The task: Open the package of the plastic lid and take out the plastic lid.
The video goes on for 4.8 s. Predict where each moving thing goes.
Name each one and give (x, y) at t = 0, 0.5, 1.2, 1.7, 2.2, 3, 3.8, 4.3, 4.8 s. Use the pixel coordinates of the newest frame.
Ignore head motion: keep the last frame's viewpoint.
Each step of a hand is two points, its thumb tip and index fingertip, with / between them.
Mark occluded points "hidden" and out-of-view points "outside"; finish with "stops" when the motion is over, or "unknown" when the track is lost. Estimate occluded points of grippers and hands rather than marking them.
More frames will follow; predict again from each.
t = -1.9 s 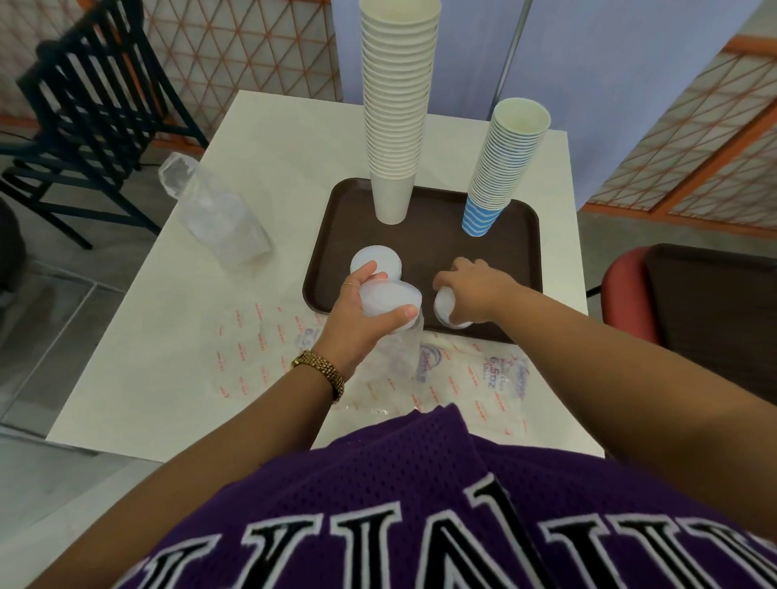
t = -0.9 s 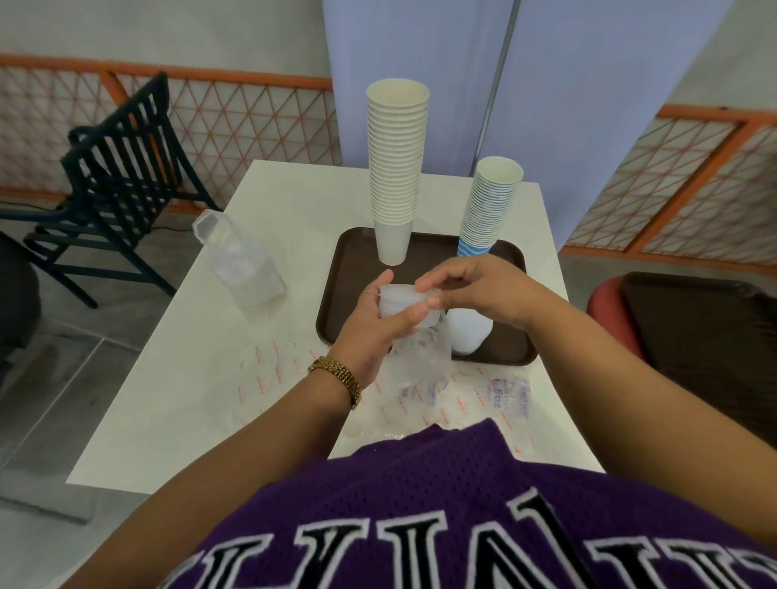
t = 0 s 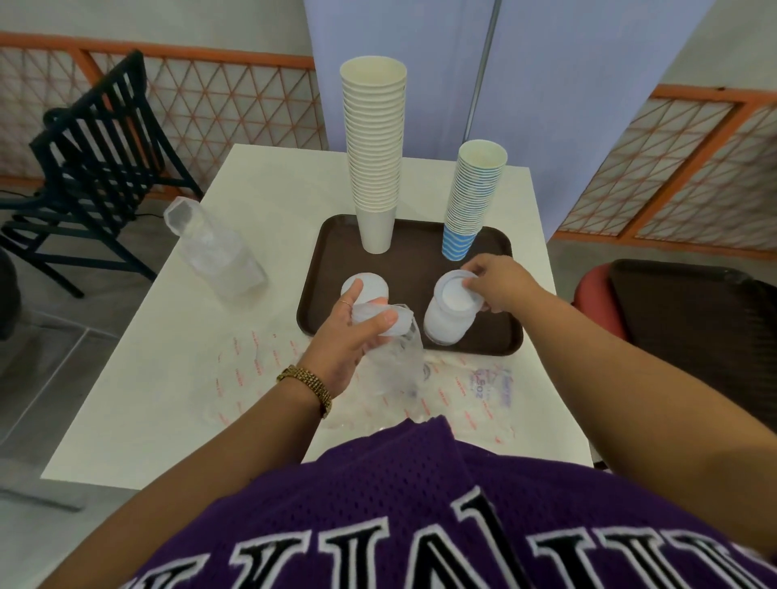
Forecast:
clear plastic lid bag: (393, 362) (385, 365) (390, 357) (410, 349) (418, 348) (390, 359) (387, 363) (401, 366) (403, 370)
translucent plastic lid: (459, 293) (448, 305) hidden hidden hidden hidden hidden hidden hidden
translucent plastic lid: (384, 316) (373, 321) (382, 304) (387, 288) (417, 274) (455, 305) hidden hidden hidden
translucent plastic lid: hidden hidden hidden hidden (383, 301) (352, 318) (351, 323) (380, 305) (458, 293)
left hand: (394, 313)/(366, 280) (385, 317)/(356, 284) (390, 295)/(363, 279) (389, 276)/(397, 276) (398, 281)/(406, 275) (348, 298)/(360, 300) (350, 301)/(361, 302) (374, 299)/(388, 297) (374, 304)/(378, 307)
right hand: (466, 278)/(464, 273) (439, 304)/(448, 272) (383, 320)/(376, 295) (393, 300)/(388, 281) (423, 272)/(422, 241) (454, 287)/(458, 278) (376, 305)/(375, 276) (390, 314)/(387, 298) (465, 278)/(466, 275)

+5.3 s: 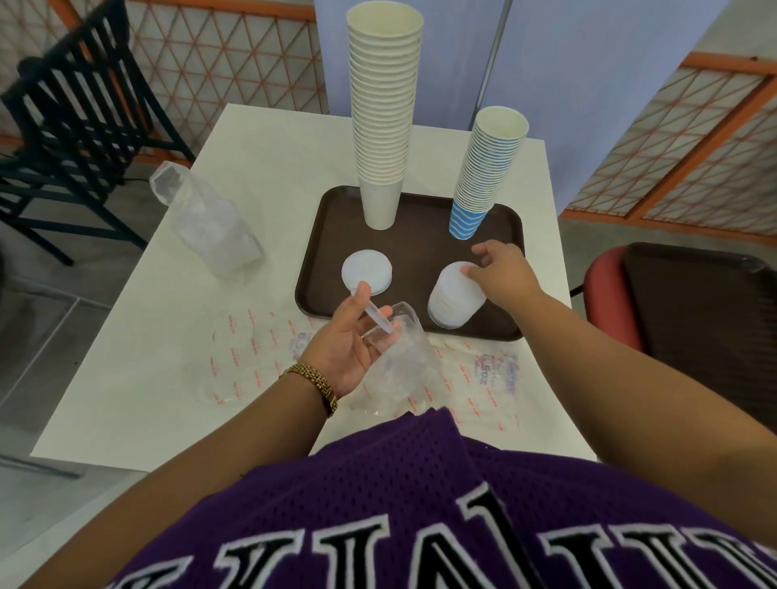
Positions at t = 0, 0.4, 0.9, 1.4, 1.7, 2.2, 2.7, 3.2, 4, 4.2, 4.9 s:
clear plastic lid bag: (404, 357) (415, 358) (411, 361) (393, 363) (393, 365) (360, 303) (361, 327) (349, 336) (346, 328) (374, 332) (419, 348)
translucent plastic lid: (376, 316) (394, 299) (467, 274) (463, 282) stops
left hand: (369, 282)/(377, 288) (379, 271)/(407, 279) (379, 282)/(397, 302) (377, 346)/(367, 332) (378, 343)/(376, 342) (331, 311)/(347, 296) (309, 322)/(326, 310) (282, 336)/(305, 322) (282, 329)/(310, 315) (261, 331)/(287, 318) (333, 337)/(335, 368)
right hand: (463, 262)/(474, 247) (375, 307)/(382, 291) (472, 255)/(476, 252) (469, 264)/(480, 266) (464, 262)/(482, 264) (465, 273)/(457, 286) (429, 328)/(414, 342) (427, 346)/(413, 354) (350, 383)/(344, 373) (426, 351)/(416, 345) (442, 350)/(429, 366)

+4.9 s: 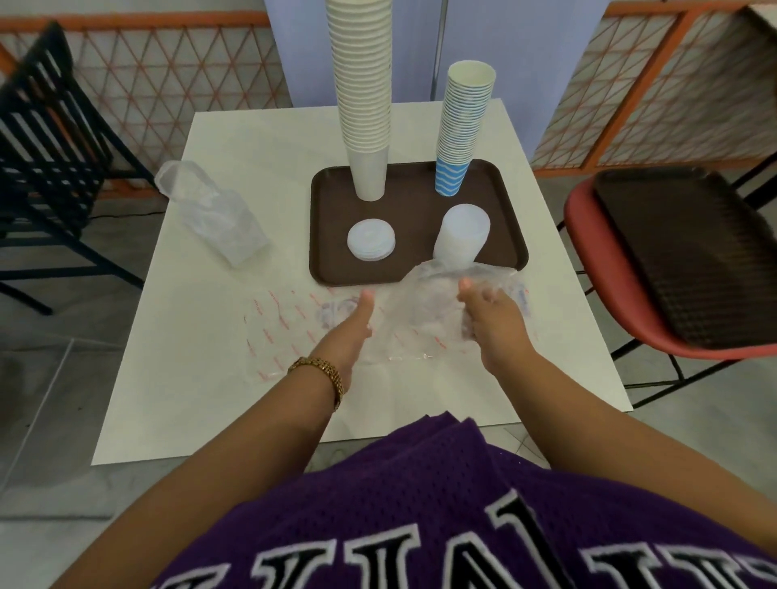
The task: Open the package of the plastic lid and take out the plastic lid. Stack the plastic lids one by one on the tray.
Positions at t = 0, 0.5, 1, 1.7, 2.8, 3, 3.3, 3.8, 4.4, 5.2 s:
clear plastic lid bag: (431, 304) (417, 318) (413, 321) (411, 348) stops
clear plastic bag of lids: (215, 215) (215, 215) (215, 215) (215, 215) (215, 215) (215, 215) (218, 212) (285, 216) (406, 333) (398, 332)
left hand: (369, 281)/(369, 320) (362, 288)/(360, 328) (351, 271)/(344, 293) (422, 338)/(410, 307) (195, 235)/(148, 213) (181, 221)/(158, 215) (205, 218)/(215, 229) (302, 258)/(259, 201) (433, 382)/(387, 335) (429, 378)/(392, 335)
right hand: (464, 277)/(454, 297) (486, 279)/(493, 315) (490, 266)/(493, 298) (453, 329)/(448, 303) (236, 210)/(244, 191) (226, 182)/(247, 183) (227, 210)/(230, 217) (303, 226)/(306, 240) (423, 331)/(419, 328) (406, 347)/(389, 323)

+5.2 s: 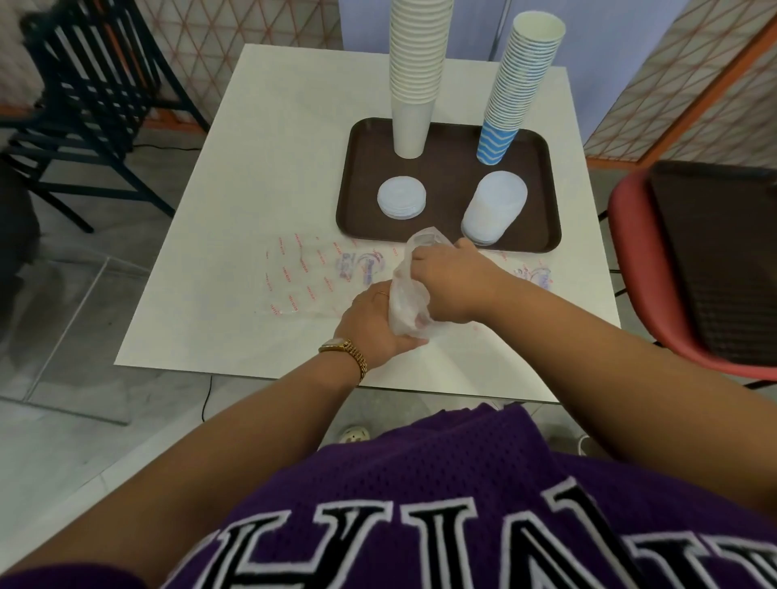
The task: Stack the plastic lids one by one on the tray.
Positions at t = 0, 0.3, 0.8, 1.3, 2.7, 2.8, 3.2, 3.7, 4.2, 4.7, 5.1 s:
clear plastic bag of lids: (413, 289) (413, 292) (414, 273) (366, 206) (316, 171) (317, 170) (321, 169) (323, 172) (339, 179) (342, 190) (336, 197)
short stack of white lids: (402, 197) (402, 197) (402, 197) (402, 197) (402, 197) (402, 197) (394, 204) (393, 217) (383, 205) stops
white plastic lid: hidden hidden hidden hidden (404, 194) (404, 196) (395, 197) (392, 207) (381, 194) stops
left hand: (436, 338)/(407, 292) (439, 343)/(407, 281) (429, 325)/(389, 257) (382, 263)/(340, 190) (331, 219)/(282, 162) (333, 218)/(284, 162) (336, 219)/(289, 164) (335, 224)/(290, 165) (348, 230)/(310, 156) (347, 237)/(315, 160) (339, 241)/(315, 157)
right hand: (418, 303)/(406, 278) (420, 327)/(405, 275) (421, 308)/(404, 255) (373, 205)/(361, 198) (417, 183)/(425, 175) (421, 186)/(429, 171) (404, 225)/(381, 187) (376, 217)/(385, 170) (340, 174)/(340, 162) (349, 182)/(340, 176) (334, 207)/(332, 179)

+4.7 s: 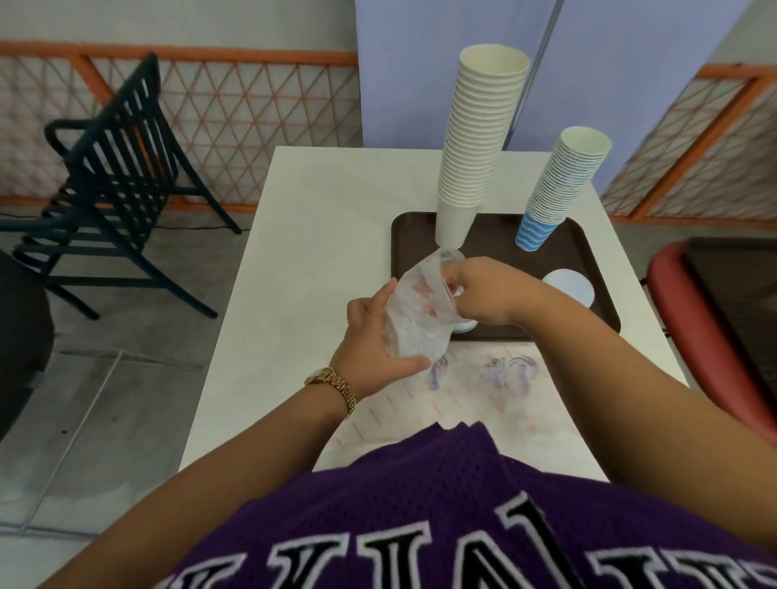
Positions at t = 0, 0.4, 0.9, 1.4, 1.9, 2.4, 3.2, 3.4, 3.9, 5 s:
clear plastic bag of lids: (422, 310) (420, 319) (428, 305) (417, 299) (374, 301) (378, 296) (377, 299) (378, 297) (374, 254) (497, 209)
short stack of white lids: (464, 327) (464, 327) (464, 327) (464, 327) (464, 327) (464, 327) (443, 317) stops
white plastic lid: hidden hidden (445, 281) (431, 262) (457, 284) (448, 304) stops
left hand: (430, 358)/(389, 278) (426, 365)/(393, 279) (431, 350)/(398, 271) (419, 345)/(383, 274) (385, 348)/(340, 291) (388, 341)/(342, 288) (389, 345)/(344, 292) (388, 343)/(342, 289) (391, 304)/(330, 253) (437, 272)/(451, 266)
right hand: (437, 307)/(424, 299) (421, 332)/(411, 298) (438, 291)/(435, 276) (446, 266)/(430, 249) (482, 281)/(474, 267) (444, 293)/(456, 267) (439, 332)/(440, 287) (428, 323)/(440, 272) (437, 213)/(438, 216) (484, 268)/(491, 223)

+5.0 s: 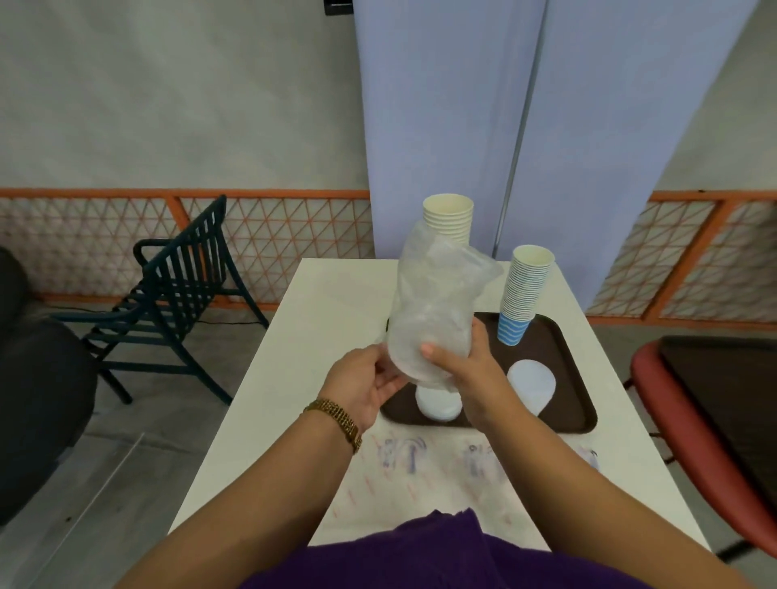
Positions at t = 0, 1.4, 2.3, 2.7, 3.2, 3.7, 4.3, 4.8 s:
clear plastic bag of lids: (435, 306) (470, 346) (527, 358) (474, 363) (440, 346) (487, 363) (503, 337) (450, 360)
left hand: (392, 353)/(403, 349) (470, 355)/(444, 342) (503, 405)/(496, 424) (485, 348)/(446, 339) (431, 329)/(439, 329) (488, 357)/(470, 324) (475, 390)/(470, 397) (477, 380)/(433, 324)
right hand: (416, 348)/(439, 316) (526, 386)/(513, 376) (530, 361)/(507, 354) (498, 371)/(493, 345) (484, 400)/(493, 398) (492, 366)/(484, 331) (512, 334)/(489, 324) (452, 381)/(460, 327)

